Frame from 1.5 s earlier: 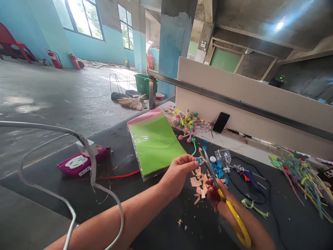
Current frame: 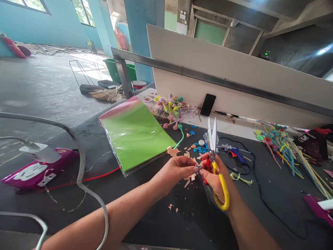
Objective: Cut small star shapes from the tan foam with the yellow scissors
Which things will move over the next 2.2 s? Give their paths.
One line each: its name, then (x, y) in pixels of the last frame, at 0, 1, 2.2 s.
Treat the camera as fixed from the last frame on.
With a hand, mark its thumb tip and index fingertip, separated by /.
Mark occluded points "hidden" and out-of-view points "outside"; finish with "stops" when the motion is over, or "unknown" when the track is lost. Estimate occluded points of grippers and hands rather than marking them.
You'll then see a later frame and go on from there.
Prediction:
yellow and red handled scissors: (215, 165) (214, 164) (205, 175)
small blue and tan foam star: (199, 168) (197, 173) (180, 150)
left hand: (199, 167)/(198, 170) (199, 170)/(197, 172) (179, 151)/(178, 149)
right hand: (198, 170)/(203, 159) (202, 172)/(201, 161) (202, 175)/(194, 166)

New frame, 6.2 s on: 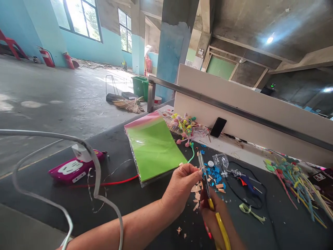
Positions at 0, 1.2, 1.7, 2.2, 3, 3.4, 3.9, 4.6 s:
yellow and red handled scissors: (210, 200) (227, 191) (225, 192) (232, 194) (224, 193) (226, 192) (227, 191) (228, 191)
small blue and tan foam star: (200, 170) (212, 196) (209, 195) (214, 198) (211, 195) (213, 194) (213, 187) (214, 186)
left hand: (204, 171)/(200, 177) (213, 194)/(208, 195) (211, 194)/(208, 192) (214, 198)/(212, 198) (211, 195)/(208, 194) (211, 182)/(210, 188) (216, 192)/(211, 189) (214, 188)/(212, 187)
right hand: (198, 196)/(201, 192) (214, 192)/(215, 185) (214, 194)/(214, 184) (218, 195)/(218, 185) (213, 200)/(213, 186) (215, 197)/(217, 185) unknown

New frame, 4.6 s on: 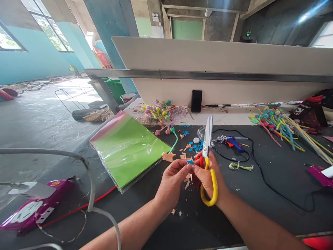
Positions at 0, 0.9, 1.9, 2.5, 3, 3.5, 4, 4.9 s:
yellow and red handled scissors: (206, 162) (208, 160) (209, 161) (205, 162) (219, 155) (220, 157) (207, 158) (208, 159)
small blue and tan foam star: (191, 163) (148, 183) (184, 163) (189, 169) (232, 161) (236, 169) (190, 164) (190, 162)
left hand: (191, 166)/(190, 165) (150, 181)/(151, 187) (184, 163)/(182, 165) (188, 167)/(187, 171) (177, 156)/(181, 156) (178, 160)/(180, 160) (191, 169)/(188, 164) (190, 164)/(190, 165)
right hand: (191, 166)/(198, 157) (196, 162)/(199, 156) (192, 166)/(199, 157) (190, 161)/(198, 157) (223, 162)/(220, 151) (222, 158)/(220, 157) (193, 162)/(199, 154) (192, 163)/(200, 156)

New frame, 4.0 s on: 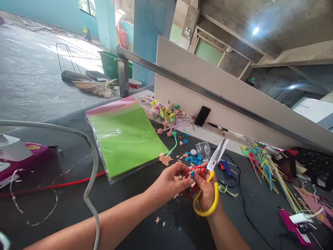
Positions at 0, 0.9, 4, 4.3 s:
yellow and red handled scissors: (209, 174) (209, 175) (189, 189) (187, 189)
small blue and tan foam star: (192, 175) (192, 173) (175, 151) (175, 151)
left hand: (195, 180)/(191, 174) (193, 175)/(190, 176) (178, 154)/(176, 162) (178, 154)/(176, 160)
right hand: (196, 173)/(202, 167) (194, 174)/(202, 170) (179, 188)/(179, 185) (179, 186)/(179, 184)

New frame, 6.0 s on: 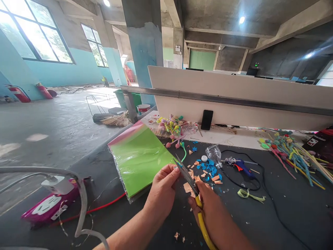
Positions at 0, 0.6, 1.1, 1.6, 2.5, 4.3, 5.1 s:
yellow and red handled scissors: (197, 197) (198, 195) (198, 194) (207, 187) hidden (201, 194) (203, 192)
right hand: (193, 199)/(192, 189) (193, 194)/(193, 184) (194, 192)/(195, 183) (198, 184)/(200, 184) unknown

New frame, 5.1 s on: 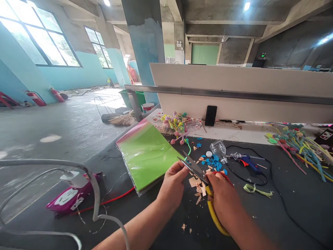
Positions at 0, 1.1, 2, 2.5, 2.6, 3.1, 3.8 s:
yellow and red handled scissors: (208, 187) hidden (221, 178) (215, 183) (215, 183) (216, 182) (221, 179)
small blue and tan foam star: (187, 162) (189, 165) (205, 180) (185, 170) (185, 169) (184, 169) (205, 187)
left hand: (190, 166)/(190, 167) (191, 169)/(189, 170) (206, 182)/(203, 184) (196, 173)/(194, 173) (196, 173)/(194, 175) (192, 175)/(192, 175) (204, 188)/(201, 188)

